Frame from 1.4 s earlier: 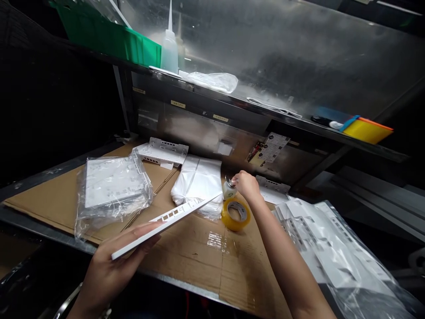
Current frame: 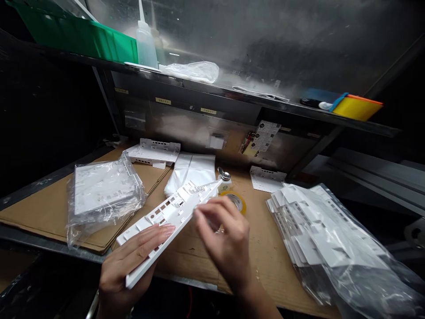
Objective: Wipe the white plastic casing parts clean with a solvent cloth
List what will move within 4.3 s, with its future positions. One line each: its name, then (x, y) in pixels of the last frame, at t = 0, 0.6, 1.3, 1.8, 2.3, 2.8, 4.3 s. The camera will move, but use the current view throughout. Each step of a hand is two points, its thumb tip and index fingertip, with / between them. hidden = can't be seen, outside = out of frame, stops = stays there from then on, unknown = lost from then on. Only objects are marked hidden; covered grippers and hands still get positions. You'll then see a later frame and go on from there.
white plastic casing: (170, 225) (181, 226) (198, 221) (178, 216) (175, 214) (165, 220) hidden
small white wiping cloth: (196, 212) (274, 204) (234, 223) (161, 273) (163, 269) (223, 224) (227, 197)
left hand: (156, 249)/(168, 236) (165, 240)/(165, 231) (141, 206)/(160, 200) (162, 205)/(173, 195) (165, 219)/(169, 197) (140, 221)/(153, 198) unknown
right hand: (198, 215)/(194, 215) (275, 196)/(275, 194) (233, 230)/(234, 221) (176, 275)/(167, 267) (171, 272)/(165, 268) (226, 230)/(223, 222) (231, 204)/(228, 197)

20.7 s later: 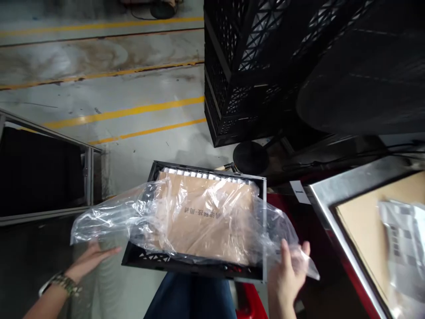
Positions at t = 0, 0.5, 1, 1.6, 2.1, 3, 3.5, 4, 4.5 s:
clear plastic crate liner bag: (199, 222) (200, 214) (201, 212) (204, 212) (204, 208) (211, 215) (209, 216) stops
right hand: (282, 248)/(294, 241) (195, 208)/(201, 210) (194, 193)/(195, 192) (199, 221)/(202, 224) (206, 191)/(207, 200) (225, 211)/(226, 216) (217, 197)/(221, 203) (213, 218)/(214, 225) (213, 201)/(211, 199)

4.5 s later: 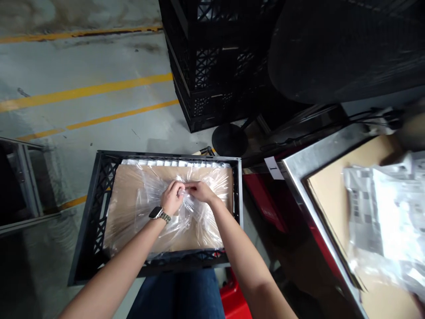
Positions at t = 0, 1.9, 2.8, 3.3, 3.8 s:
black plastic crate: (165, 213) (222, 210) (186, 194) (202, 192) (183, 194)
left hand: (186, 190)/(183, 190) (237, 241)/(222, 230) (201, 262)/(202, 253) (212, 205)/(210, 191) (203, 209)/(201, 193)
right hand: (185, 191)/(183, 189) (237, 215)/(234, 216) (223, 184)/(222, 184) unknown

